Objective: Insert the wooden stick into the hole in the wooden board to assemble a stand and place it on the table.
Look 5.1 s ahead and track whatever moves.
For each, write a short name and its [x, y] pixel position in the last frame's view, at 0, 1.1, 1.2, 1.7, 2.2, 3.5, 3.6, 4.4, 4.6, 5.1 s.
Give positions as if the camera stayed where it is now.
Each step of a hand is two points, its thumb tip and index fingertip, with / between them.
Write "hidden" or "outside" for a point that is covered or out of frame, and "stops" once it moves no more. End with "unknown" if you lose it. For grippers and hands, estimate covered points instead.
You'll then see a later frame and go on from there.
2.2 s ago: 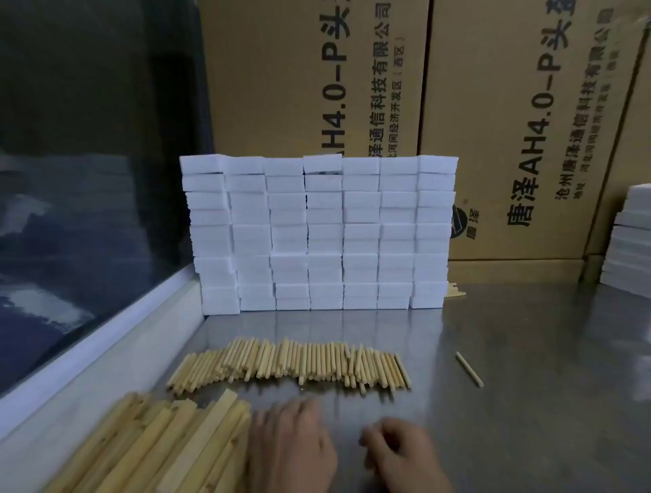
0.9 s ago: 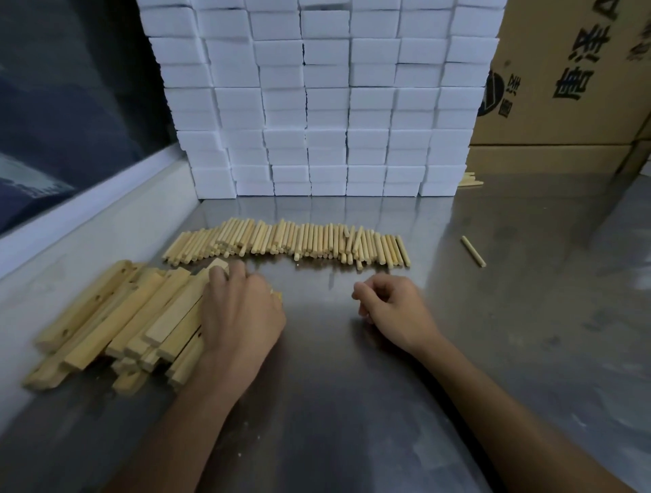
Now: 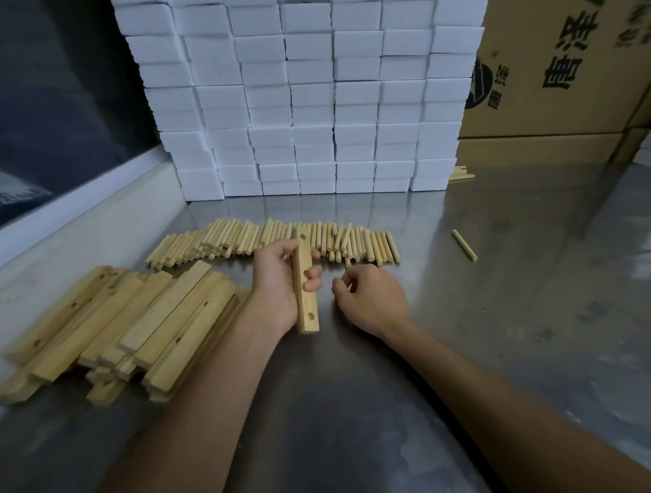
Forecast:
wooden board with three holes: [306, 282] [305, 282] [306, 282] [306, 284] [307, 284] [312, 274] [311, 273] [325, 265] stops
round wooden stick: [464, 245] [464, 245] [464, 245] [464, 245] [459, 241] [374, 252] [372, 252] [378, 255] [375, 249] [359, 252]
left hand: [304, 244]/[313, 245] [306, 259]/[314, 249] [307, 260]/[315, 251] [308, 278]/[318, 259] [311, 275]/[319, 258] [317, 259]/[321, 249] [316, 259]/[322, 247] [329, 266]/[333, 245] [334, 268]/[334, 242] [333, 267]/[329, 236]
right hand: [336, 278]/[341, 293] [329, 290]/[335, 303] [329, 290]/[337, 305] [411, 242]/[408, 253] [447, 254]/[457, 258] [367, 247]/[369, 264] [366, 245]/[366, 251] [355, 245]/[373, 262] [363, 243]/[366, 249] [360, 251]/[356, 246]

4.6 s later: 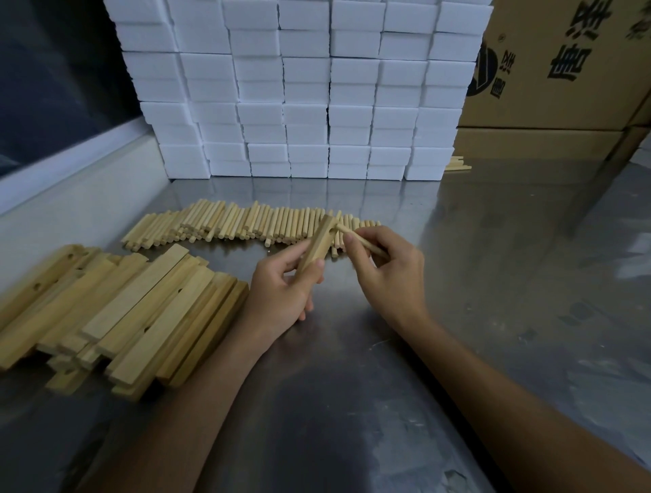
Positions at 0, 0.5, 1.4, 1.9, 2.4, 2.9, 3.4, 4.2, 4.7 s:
wooden board with three holes: [311, 256] [308, 255] [314, 254] [315, 256] [315, 255] [299, 254] [294, 254] [297, 250] [293, 247]
round wooden stick: [361, 241] [345, 243] [348, 242] [346, 244] [350, 242] [307, 193] [291, 192] [288, 188] [290, 185]
round wooden stick: [383, 237] [383, 237] [383, 237] [383, 237] [383, 237] [383, 237] [381, 236] [398, 232] [391, 224]
left hand: [318, 259]/[319, 231] [316, 257]/[314, 224] [318, 261]/[326, 227] [319, 262]/[325, 229] [314, 262]/[323, 238] [298, 236]/[307, 240] [294, 236]/[309, 237] [300, 242]/[308, 233] [301, 245]/[309, 239]
right hand: [349, 234]/[352, 241] [346, 242]/[342, 237] [354, 238]/[361, 259] [346, 239]/[348, 254] [341, 240]/[341, 237] [401, 232]/[396, 238] [387, 227]/[387, 248] [402, 249]/[402, 233] [383, 219]/[387, 234]

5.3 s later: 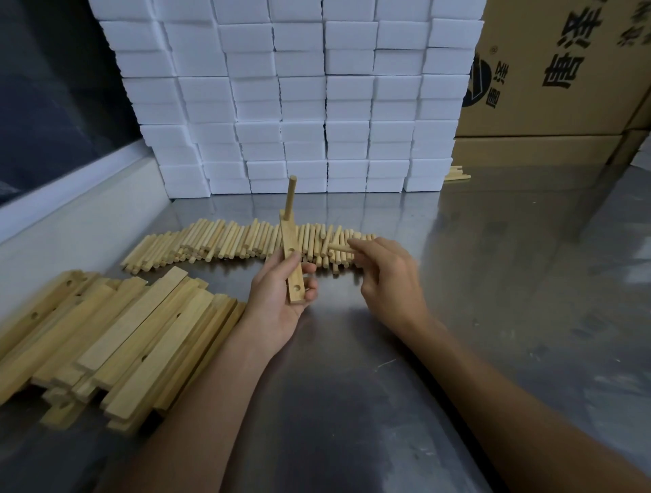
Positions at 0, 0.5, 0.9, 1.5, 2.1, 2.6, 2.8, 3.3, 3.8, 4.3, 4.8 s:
wooden board with three holes: [292, 257] [311, 263] [314, 262] [316, 261] [318, 262] [316, 262] [316, 262] [309, 264] [305, 263] stops
round wooden stick: [290, 198] [324, 204] [337, 209] [350, 219] [353, 222] [350, 221] [351, 224] [331, 210] [320, 208] [310, 207] [310, 208]
round wooden stick: [348, 249] [343, 251] [334, 258] [330, 262] [330, 264] [328, 264] [328, 265] [328, 241] [320, 239] [309, 235] [308, 237]
left hand: [301, 255]/[307, 247] [321, 269]/[332, 256] [325, 272]/[333, 254] [325, 278]/[333, 255] [326, 277]/[338, 260] [324, 278]/[336, 259] [323, 278]/[338, 260] [314, 266]/[324, 261] [308, 265]/[318, 262] [301, 259]/[313, 260] [300, 257]/[315, 259]
right hand: [361, 253]/[353, 241] [342, 252]/[349, 250] [342, 259]/[340, 257] [353, 267]/[342, 271] [353, 254]/[344, 254] [347, 252]/[342, 253] [341, 255]/[342, 257] [314, 238]/[325, 225] [374, 244]/[379, 270] [372, 260]/[383, 238] [393, 260]/[393, 276]

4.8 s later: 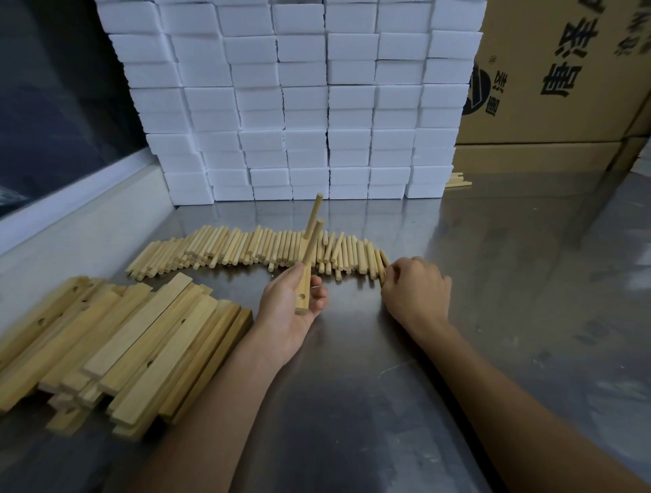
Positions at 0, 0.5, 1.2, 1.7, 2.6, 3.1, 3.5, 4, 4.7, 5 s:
round wooden stick: [313, 215] [310, 214] [310, 213] [308, 212] [309, 216] [313, 218] [313, 220] [316, 220] [307, 219] [288, 217]
round wooden stick: [387, 261] [398, 246] [384, 260] [383, 261] [321, 279] [310, 275] [308, 278] [307, 281] [309, 279] [332, 265]
left hand: [303, 264]/[318, 265] [299, 263]/[315, 268] [299, 263]/[315, 267] [299, 265]/[314, 265] [298, 267]/[324, 268] [301, 274]/[322, 268] [302, 277]/[323, 274] [304, 272]/[324, 269] [299, 269]/[320, 267] [301, 266]/[325, 264]
right hand: [395, 267]/[395, 282] [407, 273]/[403, 251] [368, 249]/[411, 286] [375, 251]/[393, 282] [316, 277]/[314, 283] [301, 275]/[307, 286] [295, 277]/[316, 292] [302, 283]/[303, 290] [305, 280]/[305, 290] [324, 271]/[328, 291]

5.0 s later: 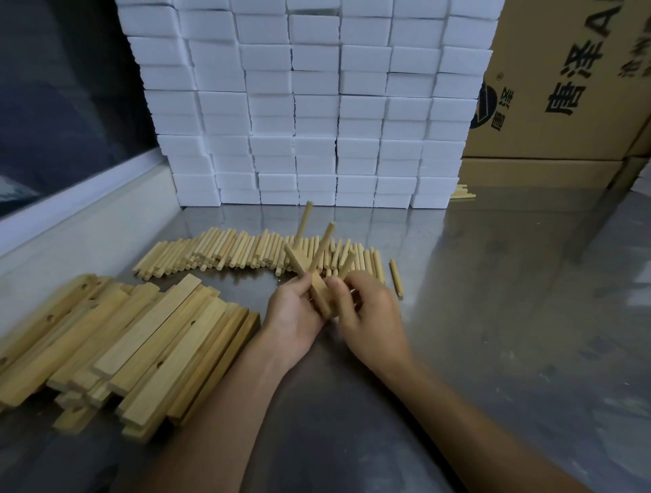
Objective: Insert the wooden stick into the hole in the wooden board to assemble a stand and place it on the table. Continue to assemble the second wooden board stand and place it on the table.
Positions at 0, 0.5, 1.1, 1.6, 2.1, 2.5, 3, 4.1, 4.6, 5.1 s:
wooden board with three holes: [309, 281] [308, 274] [342, 237] [298, 215] [287, 207] stops
round wooden stick: [303, 224] [288, 226] [319, 198] [274, 193] [266, 185] stops
round wooden stick: [321, 247] [324, 241] [353, 207] [298, 192] [288, 186] stops
round wooden stick: [343, 272] [359, 260] [384, 218] [322, 192] [310, 188] stops
wooden board with three holes: [222, 366] [222, 366] [222, 366] [222, 366] [222, 366] [222, 366] [222, 366] [242, 352] [242, 333] [243, 333]
left hand: [310, 272]/[334, 271] [317, 274]/[323, 266] [302, 280]/[313, 277] [309, 273]/[312, 277] [312, 274]/[314, 278] [310, 275]/[313, 280] [307, 277]/[316, 281] [267, 295]/[267, 285] [265, 273]/[268, 275] [263, 286]/[259, 284]
right hand: [334, 278]/[338, 298] [341, 289]/[347, 290] [373, 243]/[373, 249] [320, 214]/[325, 215] [317, 210]/[313, 209] [313, 203]/[316, 195] [358, 240]/[356, 242] [381, 275]/[380, 277] [379, 273]/[379, 275] [391, 270]/[386, 276]

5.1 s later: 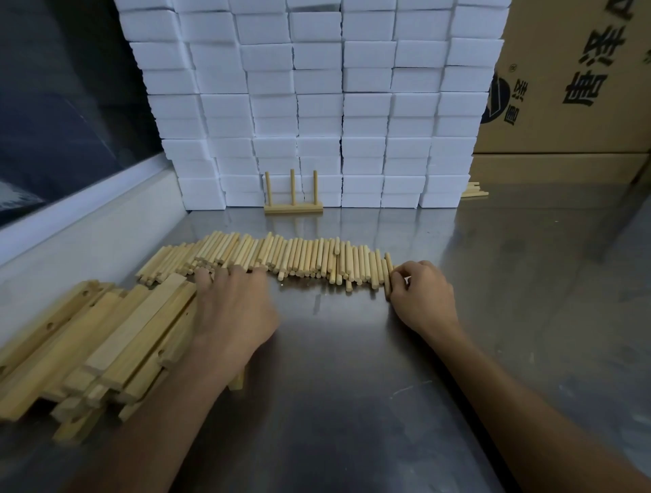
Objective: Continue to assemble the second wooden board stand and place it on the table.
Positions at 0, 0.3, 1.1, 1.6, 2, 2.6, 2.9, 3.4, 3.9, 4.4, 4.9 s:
wooden board with three holes: [242, 341] [239, 326] [279, 298] [274, 295] [271, 289] [272, 289] [275, 288] [285, 294] [293, 302] [299, 304] [301, 299]
round wooden stick: [404, 278] [403, 278] [408, 269] [400, 269] [399, 260] [375, 258] [370, 262] [357, 273] [337, 270] [341, 279] [342, 280]
left hand: [264, 291]/[260, 289] [281, 305]/[286, 302] [282, 275]/[277, 245] [293, 279]/[284, 260] [275, 264]/[291, 263] [280, 267]/[293, 263] [282, 268]/[296, 259] [299, 277]/[305, 258] [316, 292]/[315, 252] [322, 299]/[327, 260] [316, 298]/[325, 258]
right hand: [398, 273]/[393, 279] [401, 278]/[396, 279] [410, 286]/[407, 260] [393, 275]/[398, 285] [389, 255]/[397, 271] [375, 257]/[371, 261] [366, 262]/[360, 258] [355, 270]/[362, 290] [342, 280]/[338, 258] [345, 286]/[338, 269] [347, 276]/[332, 295]

